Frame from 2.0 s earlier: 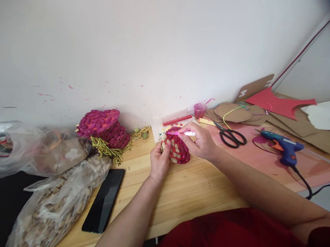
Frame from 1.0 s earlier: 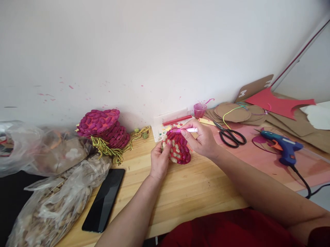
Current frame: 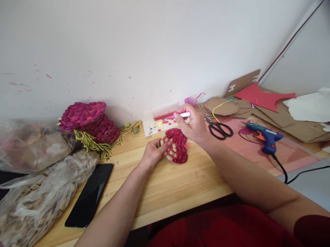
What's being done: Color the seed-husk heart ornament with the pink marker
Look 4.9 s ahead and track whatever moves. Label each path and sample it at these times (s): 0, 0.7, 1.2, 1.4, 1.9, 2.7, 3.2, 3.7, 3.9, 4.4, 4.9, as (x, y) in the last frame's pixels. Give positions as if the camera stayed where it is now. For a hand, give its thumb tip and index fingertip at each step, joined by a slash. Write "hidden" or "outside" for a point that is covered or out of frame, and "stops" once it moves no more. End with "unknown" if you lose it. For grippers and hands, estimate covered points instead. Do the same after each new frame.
pink and white marker: (177, 116) (184, 127) (179, 134) (179, 134) (182, 128) (176, 135) stops
right hand: (175, 114)/(178, 116) (180, 124)/(183, 126) (176, 135)/(176, 135) (177, 133)/(178, 134) (179, 129)/(179, 130) (175, 137)/(173, 135) (174, 138)/(174, 137) stops

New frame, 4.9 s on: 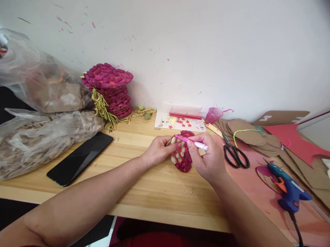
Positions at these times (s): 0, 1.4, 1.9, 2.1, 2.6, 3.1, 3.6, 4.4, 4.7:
pink and white marker: (191, 142) (196, 137) (194, 139) (196, 138) (195, 140) (192, 142) (195, 138) (198, 138) (196, 139)
right hand: (190, 142)/(190, 143) (196, 136)/(195, 137) (194, 137)/(193, 138) (195, 137)/(196, 138) (193, 138)/(193, 139) (191, 140)/(191, 141) (192, 138)/(193, 140) (196, 136)/(197, 138) (195, 137)/(194, 139)

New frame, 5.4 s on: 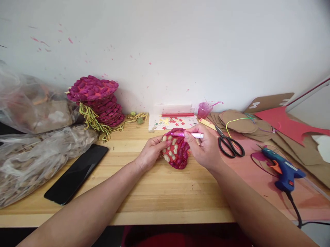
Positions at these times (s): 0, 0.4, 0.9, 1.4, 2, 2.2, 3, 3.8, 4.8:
magenta seed-husk heart ornament: (176, 149) (177, 149) (177, 149) (177, 149) (177, 149) (177, 150) (176, 140) (168, 128) (166, 125)
pink and white marker: (187, 134) (189, 134) (188, 136) (189, 135) (190, 136) (187, 137) (194, 133) (202, 130) (226, 83)
left hand: (175, 142)/(172, 145) (175, 142)/(173, 143) (175, 143)/(174, 143) (175, 143)/(173, 144) (176, 143)/(174, 143) (176, 144)/(174, 144) (173, 142)/(173, 145) (163, 133)/(165, 134) (161, 131)/(161, 137)
right hand: (186, 134)/(187, 136) (188, 133)/(188, 135) (187, 136)/(188, 136) (187, 136)/(188, 137) (186, 136)/(188, 137) (185, 136)/(186, 138) (192, 134)/(192, 133) (202, 130)/(202, 131) (223, 76)/(225, 83)

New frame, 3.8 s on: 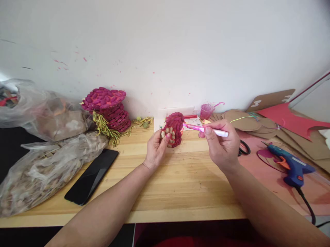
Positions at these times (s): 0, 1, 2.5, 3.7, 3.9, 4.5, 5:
magenta seed-husk heart ornament: (173, 130) (171, 127) (175, 122) stops
pink and white marker: (206, 130) (225, 84) (209, 105) (214, 103) (217, 96) (178, 109) (179, 109)
left hand: (169, 134)/(171, 135) (167, 133)/(167, 139) (173, 127)/(171, 133) (174, 127)/(172, 134) (174, 126)/(173, 132) (171, 126)/(175, 122) (172, 126)/(175, 125)
right hand: (206, 130)/(206, 130) (222, 79)/(224, 85) (204, 105)/(206, 109) (210, 100)/(213, 104) (216, 90)/(219, 96) (174, 108)/(180, 108) (174, 108)/(179, 110)

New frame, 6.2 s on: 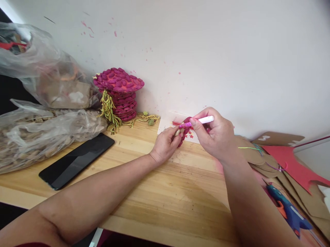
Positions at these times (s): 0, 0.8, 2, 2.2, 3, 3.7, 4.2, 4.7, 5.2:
pink and white marker: (196, 122) (197, 122) (199, 122) (204, 119) (199, 120) (197, 121) (200, 118) stops
right hand: (191, 120)/(196, 123) (192, 120)/(197, 123) (193, 121)/(198, 123) (198, 117)/(203, 121) (196, 117)/(198, 120) (195, 119)/(196, 121) (199, 117)/(200, 119) stops

